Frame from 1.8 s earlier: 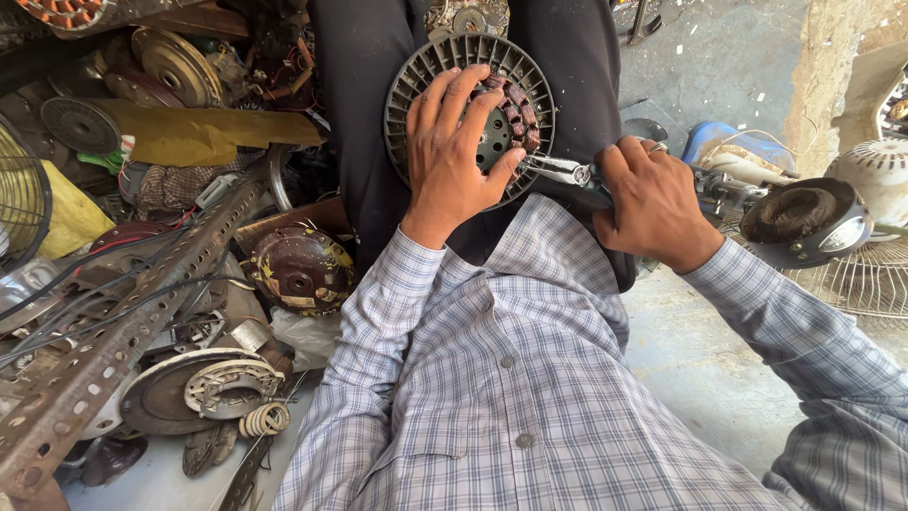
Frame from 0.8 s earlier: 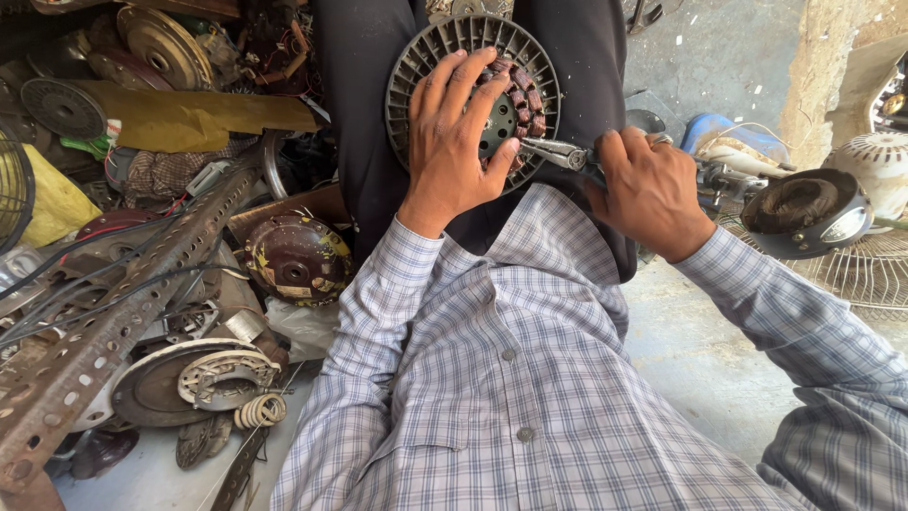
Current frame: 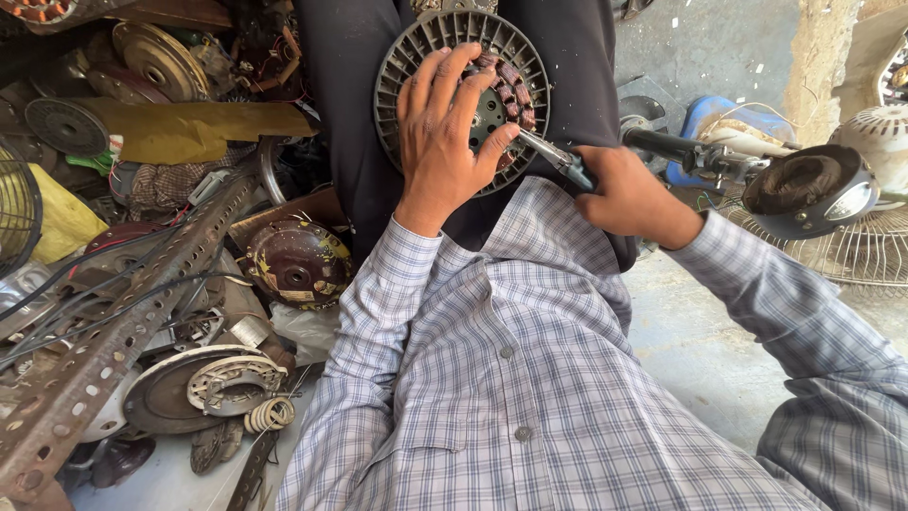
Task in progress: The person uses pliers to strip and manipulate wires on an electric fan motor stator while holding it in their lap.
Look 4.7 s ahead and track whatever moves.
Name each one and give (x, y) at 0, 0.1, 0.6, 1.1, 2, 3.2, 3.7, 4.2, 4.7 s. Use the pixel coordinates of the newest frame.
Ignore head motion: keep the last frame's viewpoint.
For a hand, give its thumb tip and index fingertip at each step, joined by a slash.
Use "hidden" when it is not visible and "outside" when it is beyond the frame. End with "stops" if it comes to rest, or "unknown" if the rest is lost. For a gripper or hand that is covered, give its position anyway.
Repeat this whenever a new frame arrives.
fan motor stator in round black ribbed housing: (474, 102) (474, 99) (472, 105) (468, 108) (462, 107) (457, 92) (457, 98) stops
blue-handled long-nose pliers: (566, 162) (566, 163) (577, 152) (571, 151) (583, 147) (582, 167) (569, 160) (566, 161) (560, 165)
left hand: (519, 121)/(487, 77) (512, 118)/(490, 76) (481, 103)/(488, 73) (475, 104)/(486, 75) (470, 104)/(480, 75) stops
right hand: (586, 198)/(573, 170) (584, 204)/(571, 161) (595, 178)/(600, 145) (582, 170)/(595, 145) (578, 172)/(588, 143) (613, 195)/(572, 177) (591, 195)/(565, 181) (592, 199)/(575, 185) (581, 200)/(562, 172)

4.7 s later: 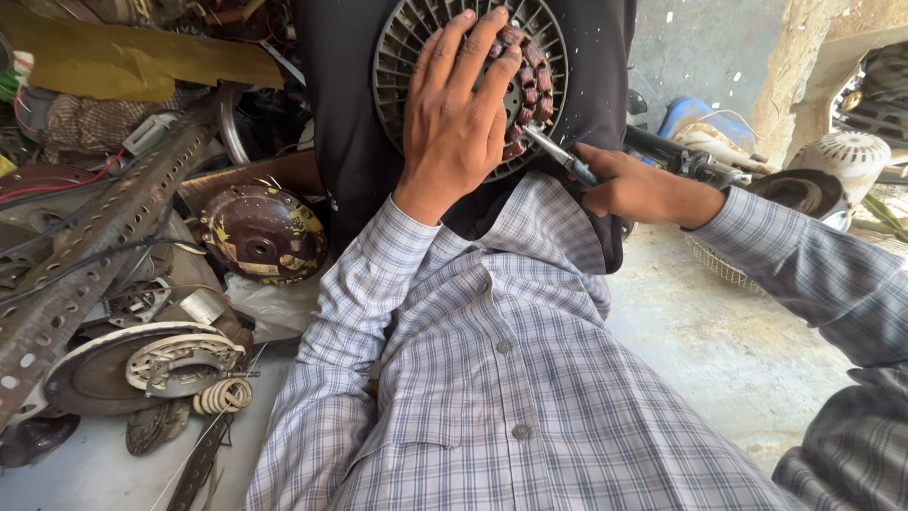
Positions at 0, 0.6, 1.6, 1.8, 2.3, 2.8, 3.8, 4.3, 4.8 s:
left hand: (496, 88)/(512, 52) (509, 96)/(514, 52) (545, 120)/(515, 61) (547, 120)/(517, 63) (534, 121)/(514, 57) stops
right hand: (591, 203)/(571, 169) (596, 200)/(568, 165) (603, 197)/(575, 187) (599, 193)/(578, 183) (604, 191)/(581, 181) (592, 196)/(573, 177) (590, 200)/(574, 167) (604, 193)/(572, 183) (589, 194)/(566, 178)

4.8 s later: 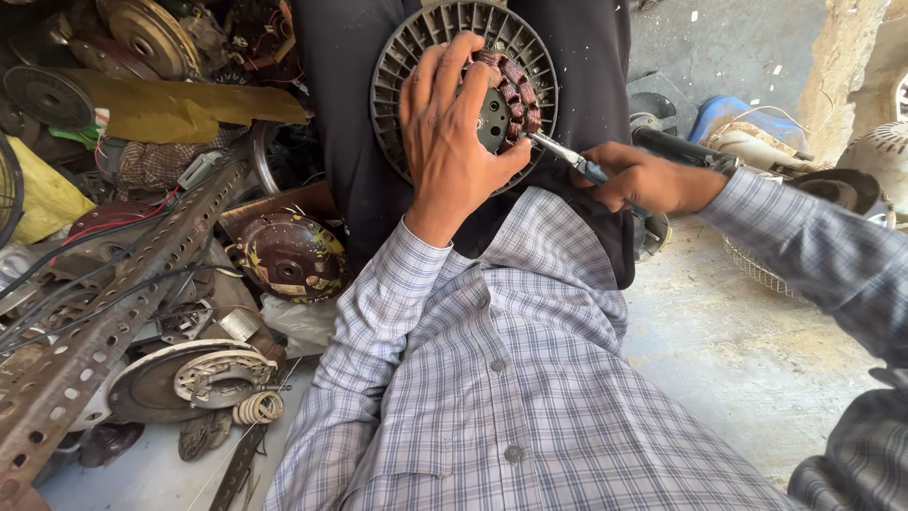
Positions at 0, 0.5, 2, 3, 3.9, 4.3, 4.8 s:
fan motor stator in round black ribbed housing: (477, 102) (478, 104) (489, 118) (475, 122) stops
blue-handled long-nose pliers: (585, 166) (593, 163) (549, 194) (587, 217) (574, 220) (564, 207) (556, 205)
left hand: (525, 137)/(494, 88) (521, 138)/(491, 83) (533, 145)/(501, 64) (495, 123)/(500, 61) (491, 101)/(498, 58) stops
right hand: (602, 202)/(579, 187) (598, 210)/(579, 193) (508, 228)/(518, 217) (617, 272)/(569, 211) (604, 272)/(560, 230) (577, 247)/(565, 192) (565, 243)/(567, 212)

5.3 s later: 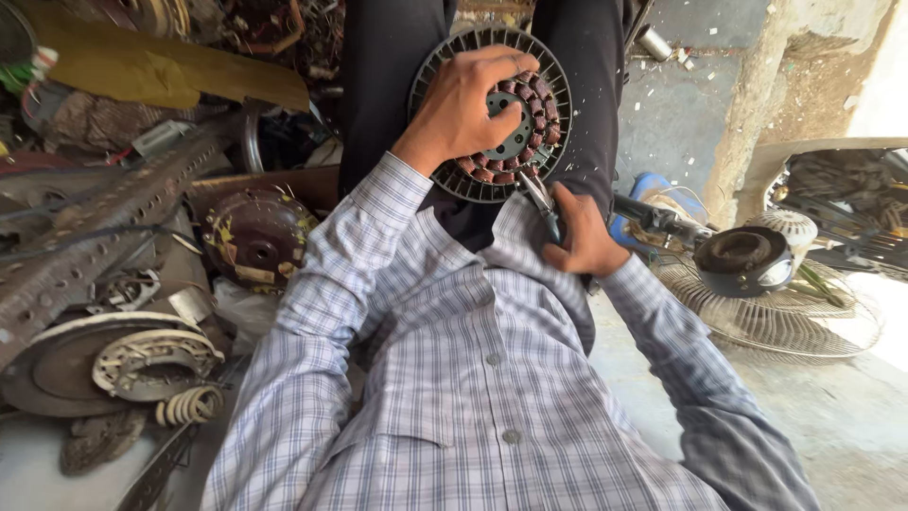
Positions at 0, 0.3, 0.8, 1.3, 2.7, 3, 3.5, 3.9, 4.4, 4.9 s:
fan motor stator in round black ribbed housing: (497, 118) (494, 120) (493, 115) (494, 120) (503, 125) (505, 97) (494, 110) stops
blue-handled long-nose pliers: (546, 210) (545, 207) (555, 177) (539, 209) outside (649, 9) (568, 206) (554, 192) (548, 198) (547, 196)
left hand: (513, 100)/(527, 65) (514, 99)/(524, 64) (517, 95)/(524, 59) (506, 89)/(518, 58) (497, 194)/(546, 85) (531, 170)/(506, 45) (514, 181)/(537, 65) (509, 169)/(533, 72) (507, 177)/(533, 67) (510, 183)/(533, 77)
right hand: (552, 248)/(553, 204) (552, 250)/(552, 206) (574, 189)/(578, 171) (539, 261)/(536, 234) outside (659, 87)/(647, 54) (587, 247)/(561, 223) (569, 237)/(541, 206) (559, 238)/(535, 204) (556, 238)/(527, 198)

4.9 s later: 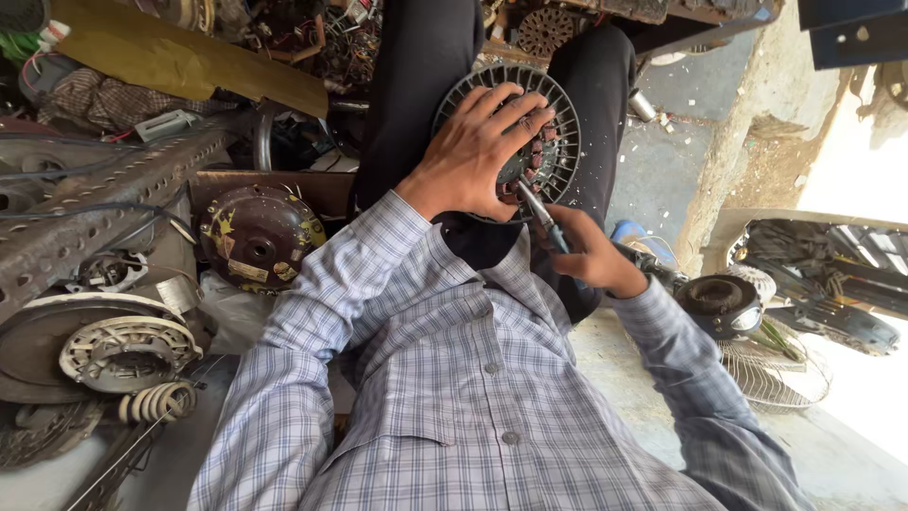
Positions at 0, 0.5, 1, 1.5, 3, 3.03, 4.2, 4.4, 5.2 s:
blue-handled long-nose pliers: (548, 223) (549, 225) (542, 232) (548, 230) (653, 148) (655, 130) (623, 132) (584, 237) (550, 242)
right hand: (553, 263)/(528, 223) (555, 276)/(541, 243) (545, 286)/(532, 247) (565, 290)/(539, 248) (636, 194)/(644, 156) (634, 182)/(642, 142) (626, 172)/(600, 159) (601, 296)/(568, 255) (577, 294)/(539, 261)

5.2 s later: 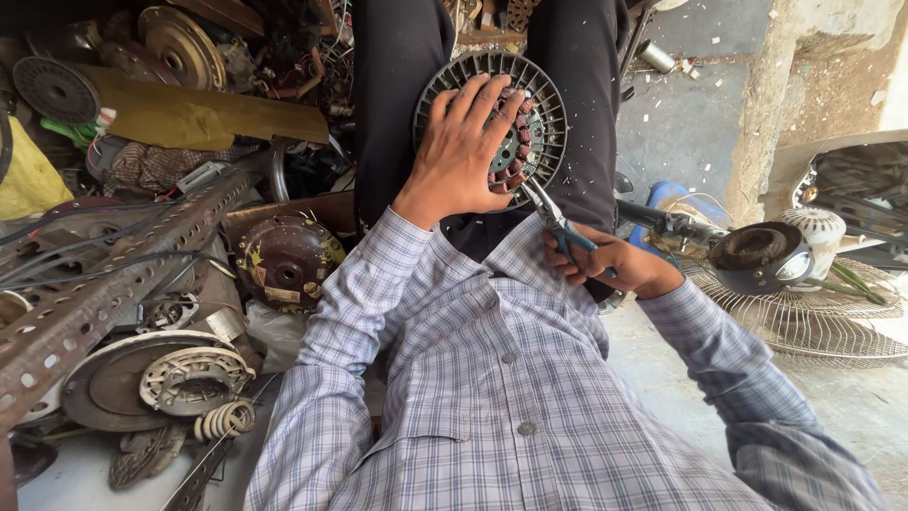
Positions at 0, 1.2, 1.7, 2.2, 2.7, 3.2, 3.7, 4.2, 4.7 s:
fan motor stator in round black ribbed housing: (490, 135) (486, 136) (489, 144) (483, 136) (481, 126) (494, 142) (510, 147) (497, 145) (494, 146)
blue-handled long-nose pliers: (559, 226) (556, 214) (556, 184) (533, 205) (574, 205) outside outside (555, 239) (553, 233)
left hand: (512, 188)/(521, 93) (519, 190)/(512, 86) (523, 185)/(509, 84) (519, 186)/(507, 78) (505, 183)/(501, 76) (533, 185)/(503, 91) (528, 216)/(520, 92) (515, 131)/(522, 83) (516, 134)/(516, 96)
right hand: (595, 274)/(551, 246) (567, 258)/(561, 213) (572, 196)/(575, 173) (539, 255)/(525, 226) (585, 252)/(562, 224) outside outside (575, 286)/(542, 258) (576, 278)/(549, 255)

